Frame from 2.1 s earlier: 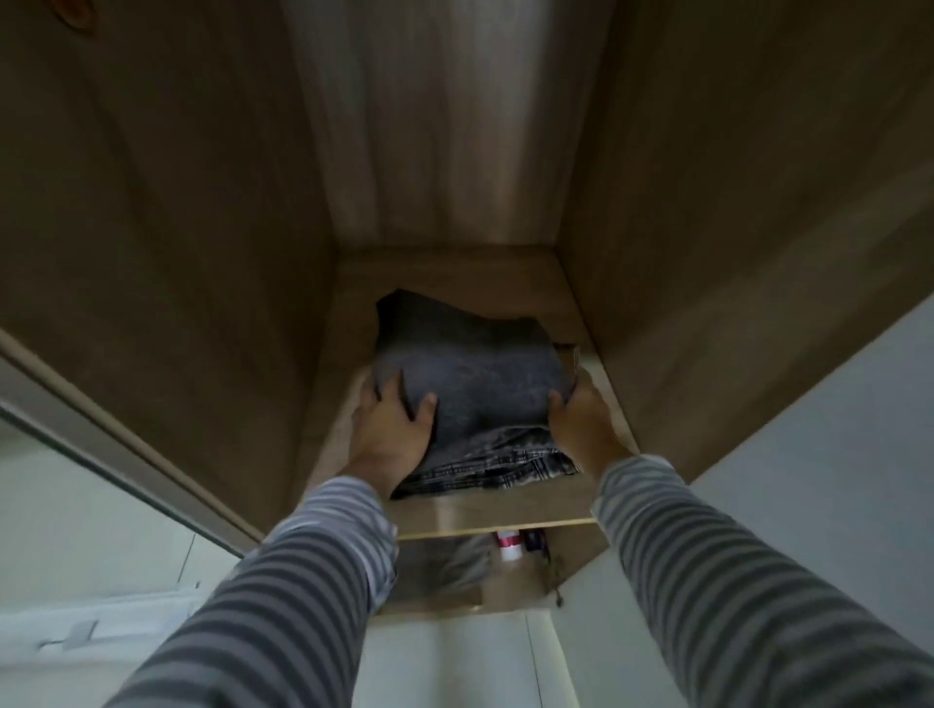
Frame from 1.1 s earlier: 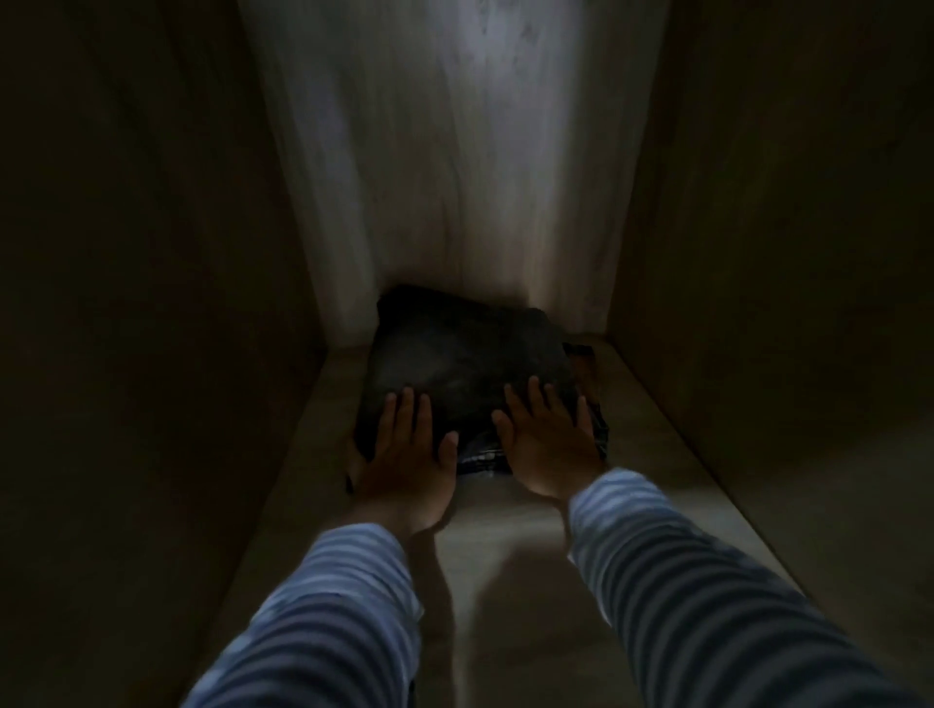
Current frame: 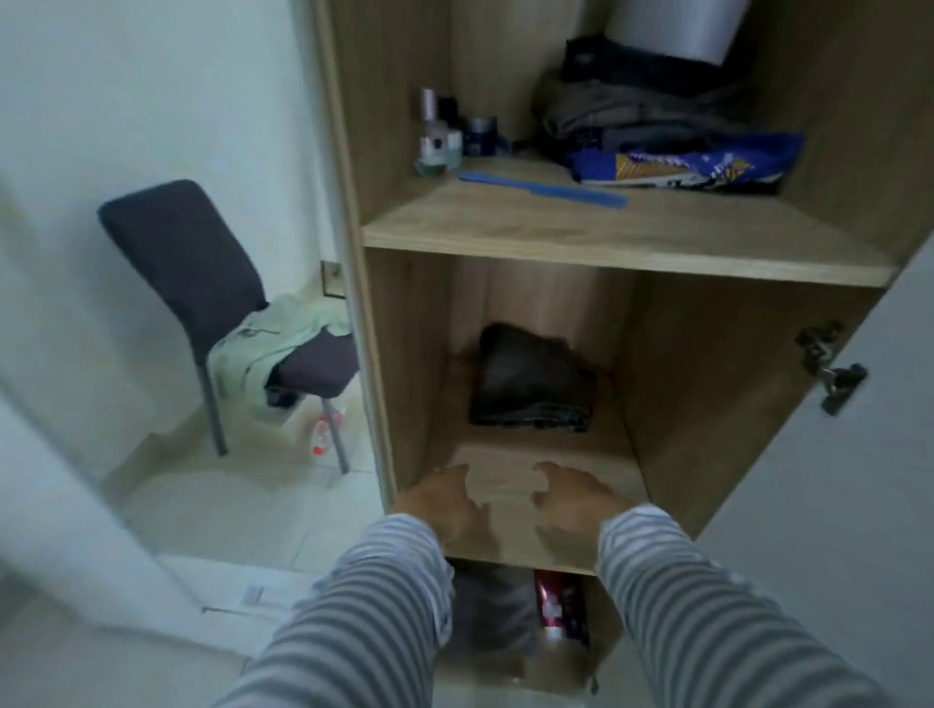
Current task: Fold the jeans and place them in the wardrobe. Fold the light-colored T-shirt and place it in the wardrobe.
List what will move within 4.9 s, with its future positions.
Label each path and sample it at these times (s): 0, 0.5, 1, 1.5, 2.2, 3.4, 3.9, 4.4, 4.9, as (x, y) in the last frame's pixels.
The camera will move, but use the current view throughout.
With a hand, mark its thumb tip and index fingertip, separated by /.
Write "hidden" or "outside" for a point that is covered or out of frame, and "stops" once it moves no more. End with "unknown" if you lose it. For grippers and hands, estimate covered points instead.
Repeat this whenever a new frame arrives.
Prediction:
left hand: (474, 504)/(460, 461) outside unknown
right hand: (531, 493)/(538, 464) outside unknown

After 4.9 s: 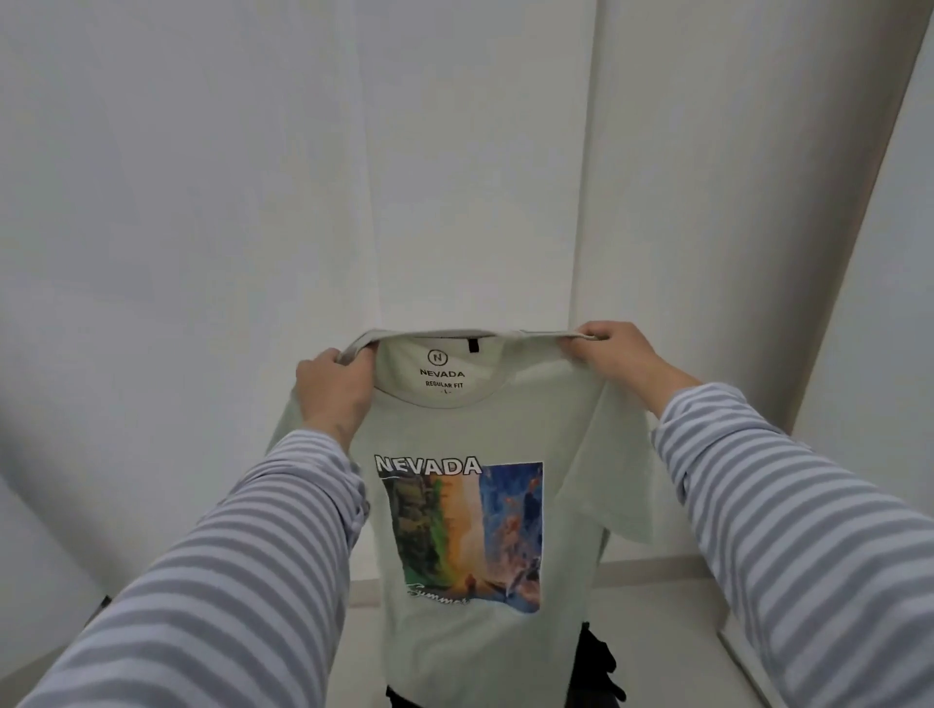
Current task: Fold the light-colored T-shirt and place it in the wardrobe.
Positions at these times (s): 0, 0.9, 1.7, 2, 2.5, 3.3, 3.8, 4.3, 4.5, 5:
light green Nevada T-shirt: (474, 511) (461, 502) (480, 449) (492, 601) outside outside outside outside outside (503, 576)
left hand: (368, 343)/(354, 376) (393, 325)/(412, 335) (432, 319)/(465, 332) (431, 489)/(467, 501) outside (438, 597)/(439, 620) (438, 625)/(430, 640) (448, 628)/(456, 616) (452, 623)/(460, 612) (472, 560)/(471, 584)
right hand: (561, 337)/(563, 348) (539, 348)/(525, 342) (555, 329)/(536, 328) (565, 499)/(548, 497) outside (538, 595)/(532, 597) (539, 619)/(541, 620) (458, 651)/(460, 589) (461, 646)/(469, 637) (468, 514)/(478, 522)

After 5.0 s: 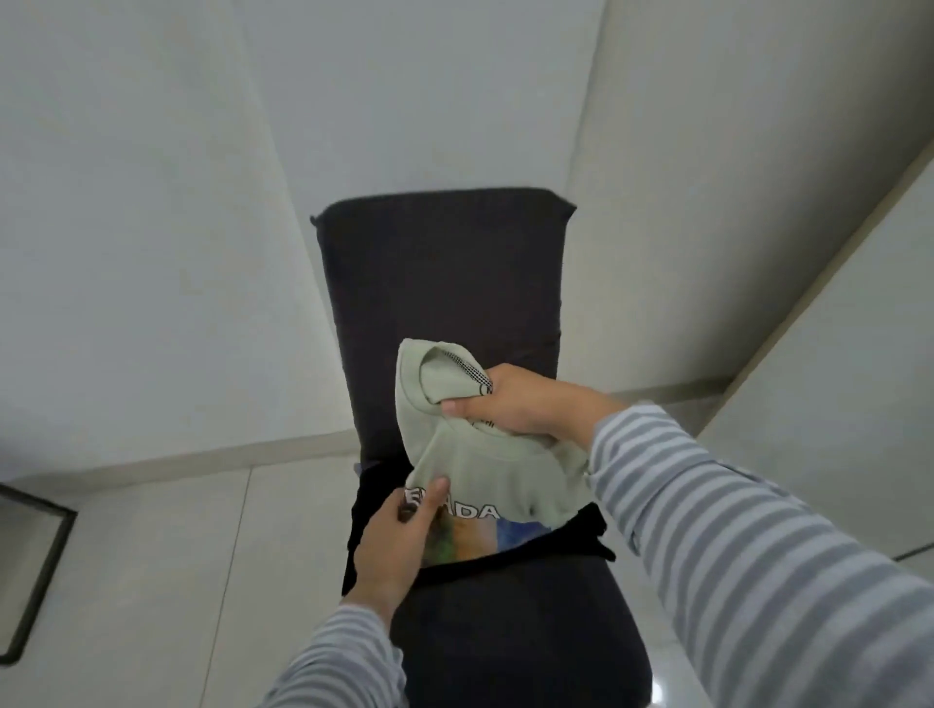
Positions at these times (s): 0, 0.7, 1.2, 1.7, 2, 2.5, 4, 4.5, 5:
light green Nevada T-shirt: (489, 474) outside hidden hidden hidden outside outside outside outside
left hand: (444, 476)/(443, 494) (590, 97)/(600, 166) outside unknown

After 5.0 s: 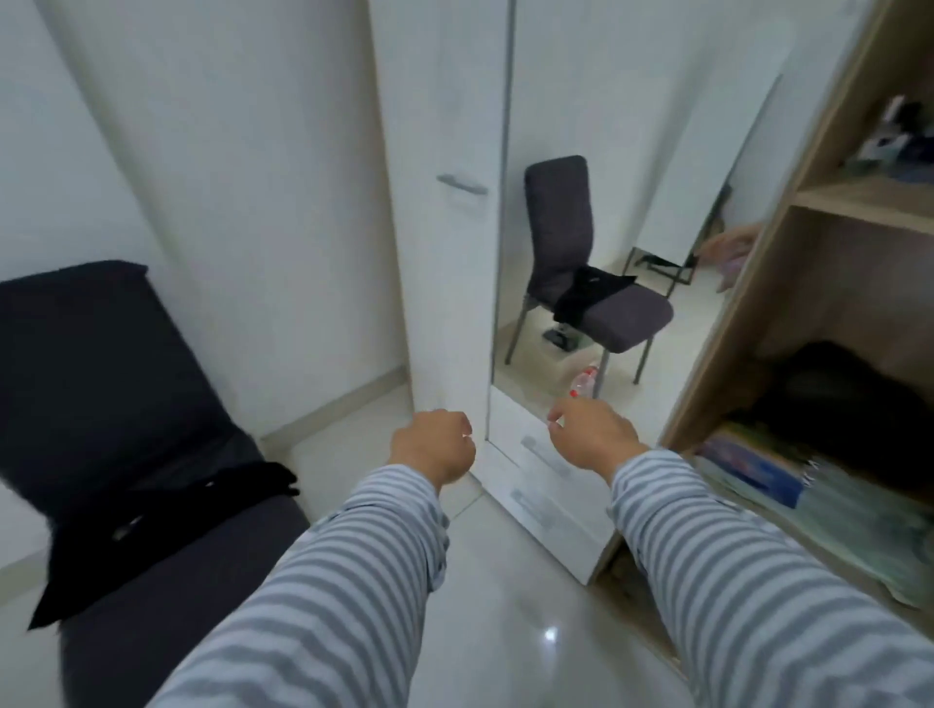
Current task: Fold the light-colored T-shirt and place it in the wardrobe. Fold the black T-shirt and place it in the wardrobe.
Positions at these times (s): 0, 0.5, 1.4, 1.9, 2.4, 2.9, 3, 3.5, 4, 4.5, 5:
black printed T-shirt: (153, 528) (153, 528) (153, 528) (151, 534) (34, 538) outside outside outside (9, 438) (5, 442) (29, 414)
left hand: (466, 432)/(470, 426) (65, 535)/(82, 543) (10, 608)/(15, 585) (23, 609)/(34, 607) outside outside outside outside outside outside outside
right hand: (559, 418)/(551, 415) (213, 459)/(219, 461) (70, 574)/(67, 563) (68, 593)/(80, 589) outside outside outside outside outside outside outside

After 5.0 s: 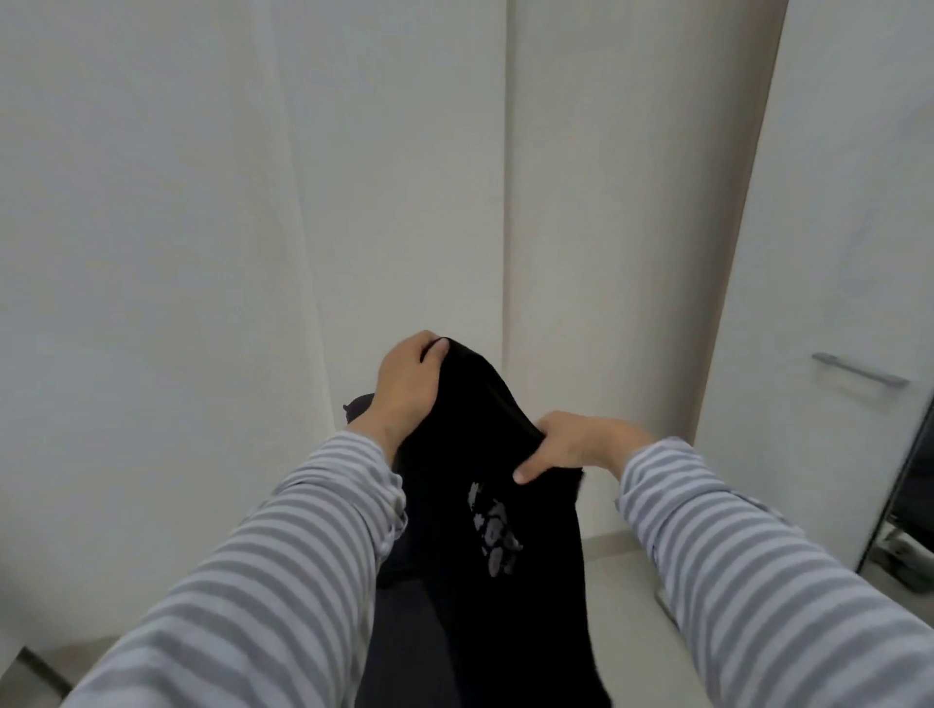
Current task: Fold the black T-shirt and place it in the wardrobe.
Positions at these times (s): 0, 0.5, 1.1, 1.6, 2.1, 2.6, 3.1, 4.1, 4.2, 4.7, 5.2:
black printed T-shirt: (504, 526) (461, 517) (455, 514) (448, 510) (422, 519) (426, 499) (425, 456) outside outside outside outside
left hand: (440, 339)/(448, 355) (384, 359)/(385, 349) (325, 380)/(350, 369) (354, 339)/(374, 342) (323, 338)/(345, 345) (345, 347)/(365, 352) (346, 336)/(366, 339) (374, 705)/outside (381, 675)/(384, 682) (401, 671)/(385, 659) (415, 686)/(392, 687)
right hand: (514, 482)/(515, 467) (576, 415)/(562, 415) (560, 386)/(551, 389) (588, 378)/(567, 375) (503, 357)/(487, 338) (473, 351)/(463, 332) (477, 345)/(467, 333) (533, 706)/(521, 677) (527, 679)/(518, 660) (511, 635)/(508, 635) (447, 663)/(449, 630)

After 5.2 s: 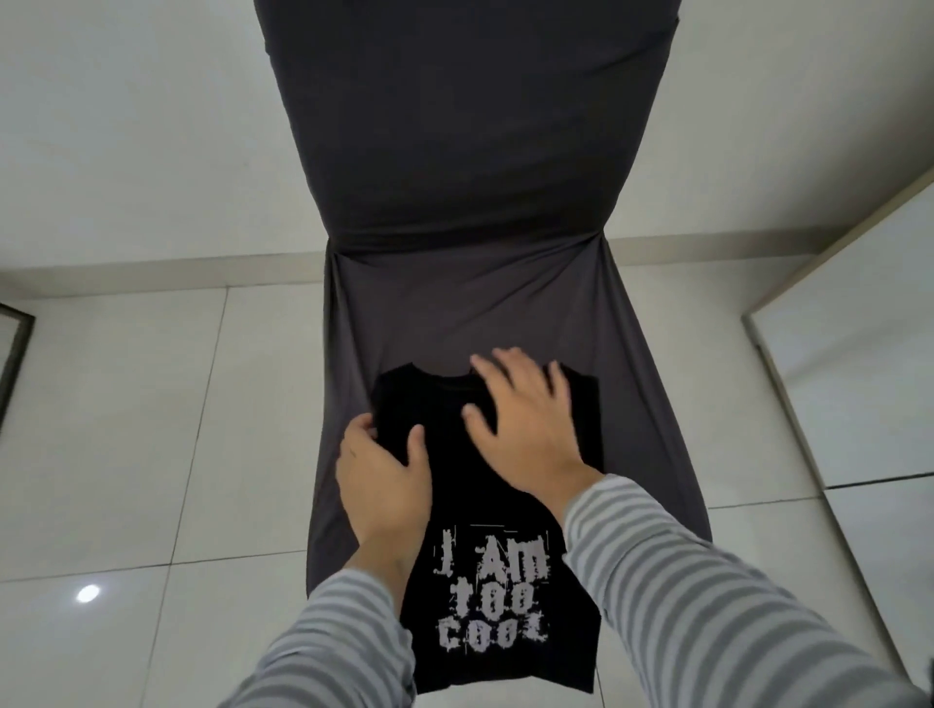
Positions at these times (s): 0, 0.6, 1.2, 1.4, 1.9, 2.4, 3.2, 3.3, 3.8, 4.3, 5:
black printed T-shirt: (496, 526) (501, 561) hidden hidden hidden hidden hidden hidden hidden hidden hidden
left hand: (412, 426)/(371, 418) (418, 447)/(421, 432) outside/(245, 160) unknown
right hand: (471, 403)/(479, 350) (462, 447)/(478, 442) unknown

